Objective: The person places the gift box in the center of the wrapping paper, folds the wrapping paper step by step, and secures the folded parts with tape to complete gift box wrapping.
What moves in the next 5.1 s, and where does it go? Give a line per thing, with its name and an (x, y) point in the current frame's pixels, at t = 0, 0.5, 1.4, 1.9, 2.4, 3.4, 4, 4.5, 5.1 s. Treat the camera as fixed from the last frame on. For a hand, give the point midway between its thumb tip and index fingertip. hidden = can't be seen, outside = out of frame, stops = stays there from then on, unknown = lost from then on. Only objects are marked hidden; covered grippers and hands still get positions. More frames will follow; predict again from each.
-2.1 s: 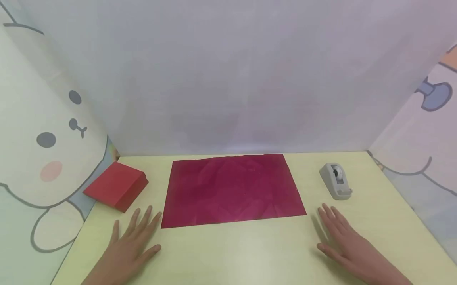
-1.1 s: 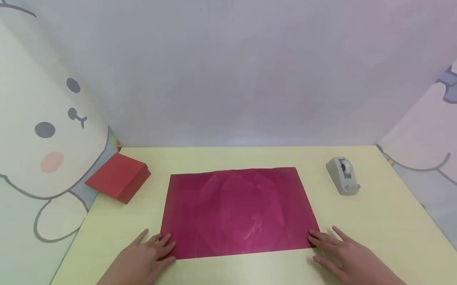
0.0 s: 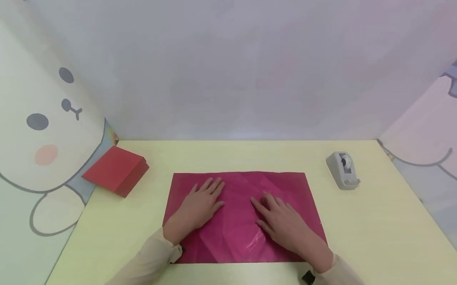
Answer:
red gift box: (116, 170) (116, 170) (116, 170) (116, 170) (116, 170) (120, 170) (122, 173) (157, 177) (212, 190)
left hand: (222, 197) (213, 196) (215, 199) (213, 198) (159, 165) (93, 167) (97, 175) (136, 178) (194, 188)
right hand: (254, 215) (260, 221) (247, 216) (268, 212) stops

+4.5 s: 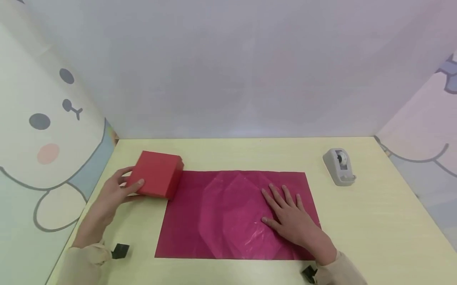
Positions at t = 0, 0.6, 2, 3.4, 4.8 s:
red gift box: (156, 174) (209, 187) (244, 201) stops
left hand: (136, 175) (192, 185) (220, 202) (215, 218) (217, 218)

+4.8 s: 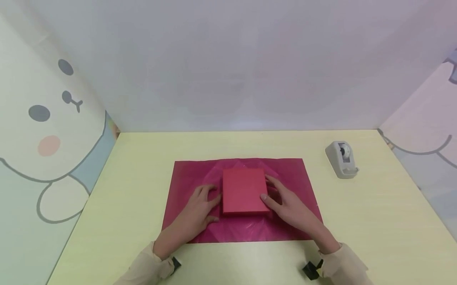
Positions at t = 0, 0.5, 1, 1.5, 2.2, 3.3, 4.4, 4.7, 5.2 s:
magenta wrapping paper: (241, 199) (241, 199) (241, 199) (241, 199) (244, 199) (244, 199) (228, 201) (232, 199) (233, 199)
red gift box: (245, 192) (244, 191) (227, 191) stops
left hand: (220, 211) (220, 210) (215, 197) (242, 211) (241, 211) (239, 212) (238, 208) (239, 202) (237, 210)
right hand: (263, 187) (262, 187) (273, 182) (313, 189) (317, 181) (312, 177) (259, 171) (261, 177) (269, 185)

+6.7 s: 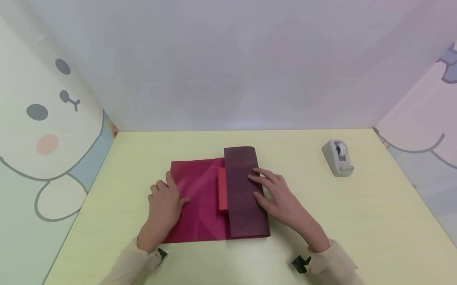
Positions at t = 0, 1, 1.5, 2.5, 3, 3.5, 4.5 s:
magenta wrapping paper: (228, 196) (226, 196) (233, 194) (238, 192) stops
left hand: (176, 189) (175, 161) (204, 151) (247, 160) (245, 156) (223, 164) (238, 190)

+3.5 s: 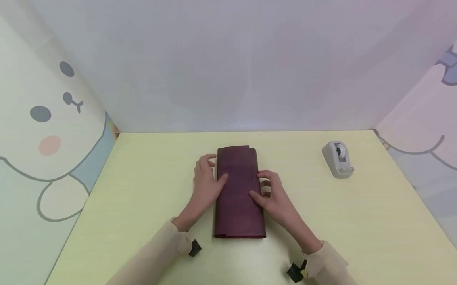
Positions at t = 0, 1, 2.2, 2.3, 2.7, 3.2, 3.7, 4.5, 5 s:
left hand: (223, 165) (238, 190) (245, 223) (245, 219) (243, 217) (248, 228) (239, 199) stops
right hand: (255, 186) (254, 187) (255, 186) (254, 186) (254, 187) (255, 187) (254, 187) (285, 174) (351, 165)

